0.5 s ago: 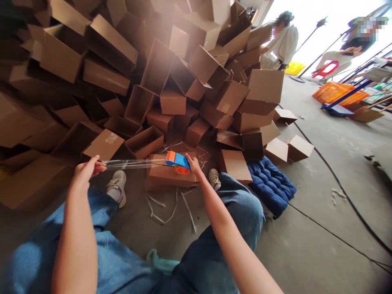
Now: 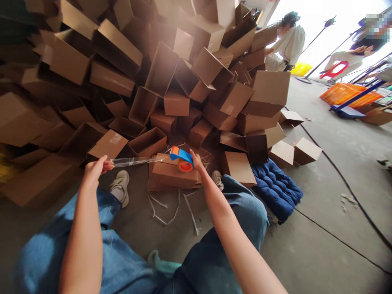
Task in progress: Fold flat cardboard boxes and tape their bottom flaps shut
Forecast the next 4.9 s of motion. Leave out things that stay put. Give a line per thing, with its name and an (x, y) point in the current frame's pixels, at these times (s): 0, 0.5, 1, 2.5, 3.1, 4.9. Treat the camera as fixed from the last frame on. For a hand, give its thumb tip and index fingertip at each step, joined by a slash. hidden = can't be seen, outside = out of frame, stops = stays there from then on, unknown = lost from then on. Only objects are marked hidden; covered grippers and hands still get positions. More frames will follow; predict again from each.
blue and orange tape dispenser: hidden (186, 160) (187, 161) (192, 168) (196, 168) (195, 166)
left hand: (108, 158)/(110, 163) (117, 157)/(118, 162) (124, 159)/(121, 163) (147, 164)/(136, 164) (153, 165)/(143, 166) unknown

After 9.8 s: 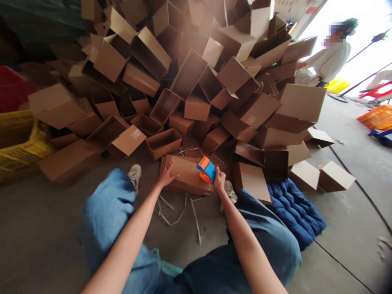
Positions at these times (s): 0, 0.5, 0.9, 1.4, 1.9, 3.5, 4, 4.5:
blue and orange tape dispenser: (207, 169) (207, 166) (212, 166) (214, 168) (248, 177) (227, 184) (223, 180) (218, 176)
right hand: (218, 167)/(218, 177) (219, 163)/(218, 173) (214, 156)/(218, 167) (210, 164)/(217, 169) (245, 173)/(255, 181) (221, 182)/(229, 182) unknown

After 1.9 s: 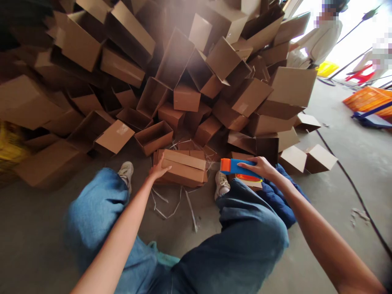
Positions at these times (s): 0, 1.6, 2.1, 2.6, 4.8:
blue and orange tape dispenser: (238, 168) (219, 175) (214, 172) (208, 168) (208, 167)
left hand: (170, 167)/(162, 154) (171, 167)/(163, 154) (171, 168)/(160, 153) (165, 163)/(162, 162) (173, 172)/(161, 163)
right hand: (235, 164)/(246, 171) (214, 173)/(221, 172) unknown

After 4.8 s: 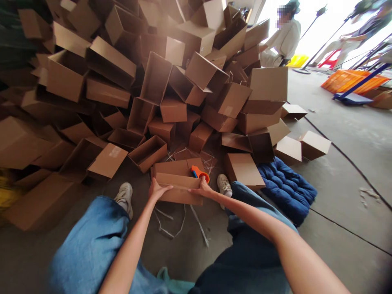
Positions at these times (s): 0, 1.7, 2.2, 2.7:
brown cardboard box: (178, 188) (167, 160) (187, 137) (212, 107)
left hand: (172, 186)/(158, 179) (122, 165)/(138, 167) unknown
right hand: (189, 191)/(197, 179) (207, 154)/(197, 157) unknown

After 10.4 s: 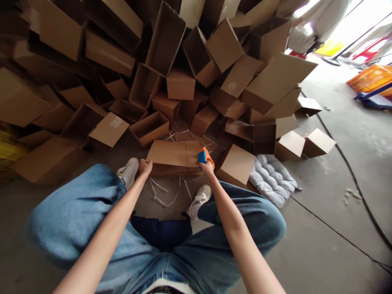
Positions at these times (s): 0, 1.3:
left hand: (150, 160)/(147, 160) (146, 153)/(137, 150)

